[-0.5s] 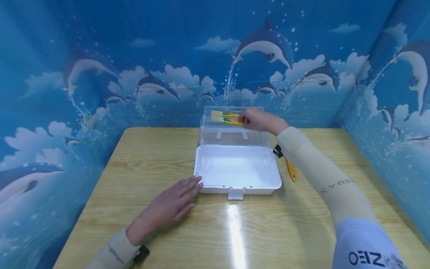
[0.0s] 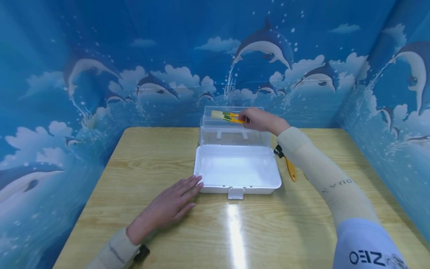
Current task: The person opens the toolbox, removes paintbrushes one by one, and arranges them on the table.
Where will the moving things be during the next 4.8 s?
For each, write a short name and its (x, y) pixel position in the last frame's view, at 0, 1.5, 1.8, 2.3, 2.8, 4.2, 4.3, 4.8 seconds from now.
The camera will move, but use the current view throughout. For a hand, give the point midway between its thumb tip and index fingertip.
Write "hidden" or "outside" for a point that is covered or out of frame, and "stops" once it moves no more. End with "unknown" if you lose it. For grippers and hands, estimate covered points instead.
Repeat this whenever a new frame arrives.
yellow-handled paintbrush: (236, 120) (242, 116) (243, 116) (248, 116) (250, 116) (271, 126) (272, 126) (277, 130)
right hand: (239, 124) (245, 120) (247, 120) (253, 121) (255, 121) (273, 130) (274, 131) (280, 134)

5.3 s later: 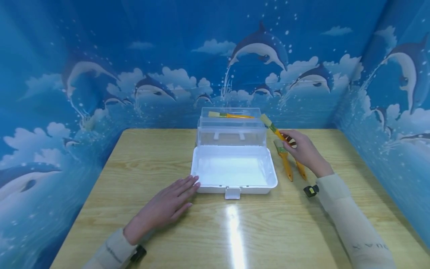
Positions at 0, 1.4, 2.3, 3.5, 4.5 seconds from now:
yellow-handled paintbrush: (277, 133) (295, 142) (301, 149) (308, 155) (308, 156)
right hand: (280, 137) (297, 146) (304, 153) (311, 159) (312, 162)

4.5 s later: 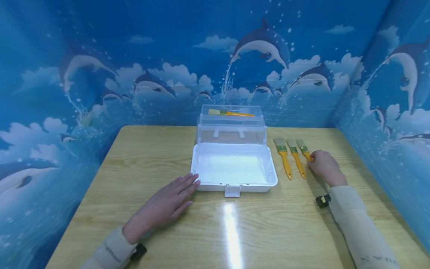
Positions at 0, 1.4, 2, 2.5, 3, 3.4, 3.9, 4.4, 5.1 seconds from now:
right hand: (311, 161) (310, 160) (300, 150) (285, 132) (269, 116) (262, 111) (250, 110) (243, 112) (236, 114)

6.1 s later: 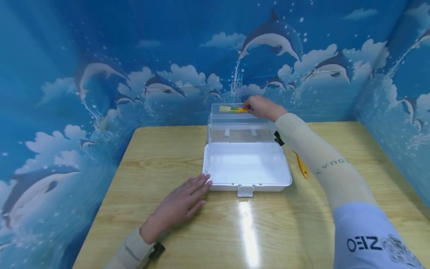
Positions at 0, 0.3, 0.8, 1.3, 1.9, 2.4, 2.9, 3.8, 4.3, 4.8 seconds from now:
yellow-handled paintbrush: (242, 110) (242, 110) (242, 108) (242, 107) (244, 106) (248, 106) (253, 107) (269, 108) (274, 110) (283, 114)
right hand: (244, 112) (244, 112) (244, 109) (243, 108) (245, 107) (249, 108) (257, 109) (272, 110) (277, 113) (286, 116)

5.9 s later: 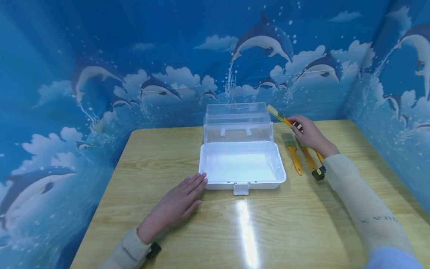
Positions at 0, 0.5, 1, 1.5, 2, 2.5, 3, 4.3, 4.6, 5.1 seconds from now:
yellow-handled paintbrush: (286, 121) (291, 125) (296, 127) (305, 129) (315, 135) (318, 138) (323, 139) (330, 147) stops
right hand: (289, 123) (294, 126) (299, 128) (308, 132) (317, 137) (321, 139) (327, 142) (334, 149) stops

